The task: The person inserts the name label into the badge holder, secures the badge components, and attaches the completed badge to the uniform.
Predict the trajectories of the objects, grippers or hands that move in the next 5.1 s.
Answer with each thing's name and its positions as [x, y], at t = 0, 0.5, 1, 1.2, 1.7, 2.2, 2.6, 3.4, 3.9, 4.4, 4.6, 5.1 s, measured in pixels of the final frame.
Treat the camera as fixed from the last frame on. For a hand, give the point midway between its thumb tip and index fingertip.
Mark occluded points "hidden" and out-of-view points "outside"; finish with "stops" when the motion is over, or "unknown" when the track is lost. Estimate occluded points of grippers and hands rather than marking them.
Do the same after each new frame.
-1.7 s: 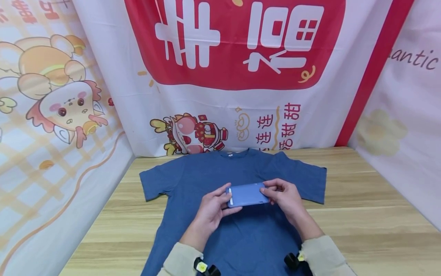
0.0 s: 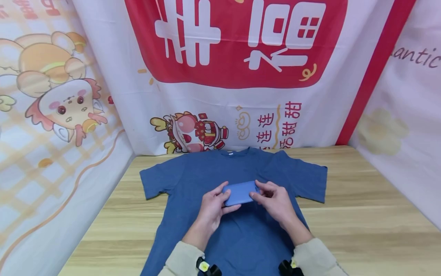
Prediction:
blue badge holder: [240, 193] [240, 194] [240, 195] [240, 195] [242, 200] [241, 201] [240, 204] [238, 203] [210, 194] [178, 197] [171, 197] [173, 200]
left hand: [224, 185] [226, 186] [228, 190] [228, 190] [235, 195] [234, 195] [235, 193] [233, 194] [204, 187] [173, 190] [166, 190] [168, 192]
right hand: [249, 186] [250, 187] [250, 187] [250, 187] [251, 186] [251, 187] [247, 188] [247, 188] [250, 188] [251, 188] [251, 188] [230, 190]

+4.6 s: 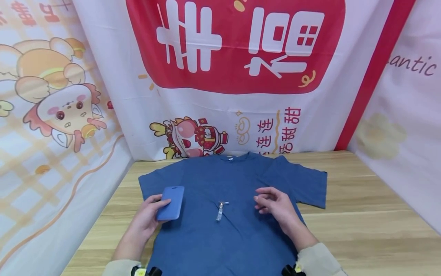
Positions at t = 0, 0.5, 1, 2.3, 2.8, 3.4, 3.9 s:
blue badge holder: [171, 203] [173, 206] [175, 206] [181, 207] stops
left hand: [166, 196] [168, 198] [169, 199] [176, 199] stops
right hand: [252, 193] [231, 195] [221, 198] [218, 205] [219, 203] stops

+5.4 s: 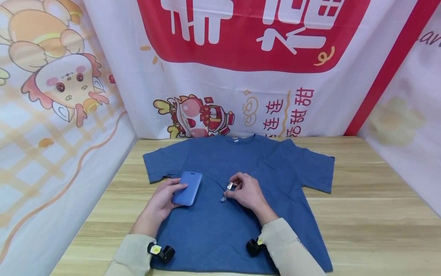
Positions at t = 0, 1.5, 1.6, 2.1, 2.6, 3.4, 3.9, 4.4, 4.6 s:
blue badge holder: [187, 189] [238, 187] [241, 189] [242, 191] [242, 192] [244, 198] stops
metal badge clip with clear strap: [227, 191] [258, 166] [258, 167] [259, 167] [256, 167] [250, 171] [249, 174] stops
left hand: [182, 182] [232, 177] [235, 178] [237, 180] stops
right hand: [223, 187] [256, 164] [256, 164] [257, 164] [255, 164] [250, 166] [249, 169] stops

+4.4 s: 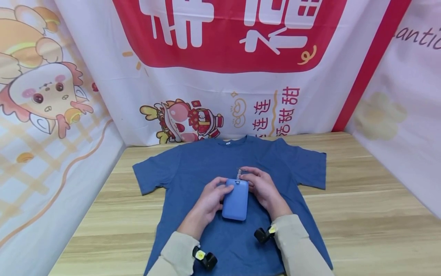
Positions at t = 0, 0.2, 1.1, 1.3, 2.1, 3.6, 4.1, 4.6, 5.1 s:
blue badge holder: [236, 199] [235, 200] [235, 200] [236, 200] [227, 192] [235, 200] stops

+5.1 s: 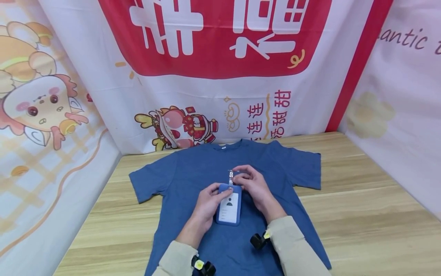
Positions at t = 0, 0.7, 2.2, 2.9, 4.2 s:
metal badge clip with clear strap: [231, 178] [229, 178] [226, 179] [220, 180] [222, 181]
left hand: [228, 187] [227, 185] [224, 185] [218, 184] [216, 175]
right hand: [230, 173] [229, 174] [224, 181] [220, 183] [220, 187]

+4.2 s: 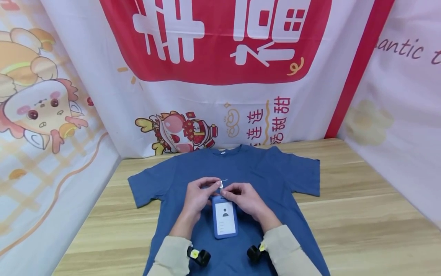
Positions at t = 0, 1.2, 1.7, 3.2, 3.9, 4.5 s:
metal badge clip with clear strap: [221, 186] [222, 187] [222, 189] [224, 192] [225, 193] [225, 196]
right hand: [219, 192] [220, 194] [220, 195] [226, 182] stops

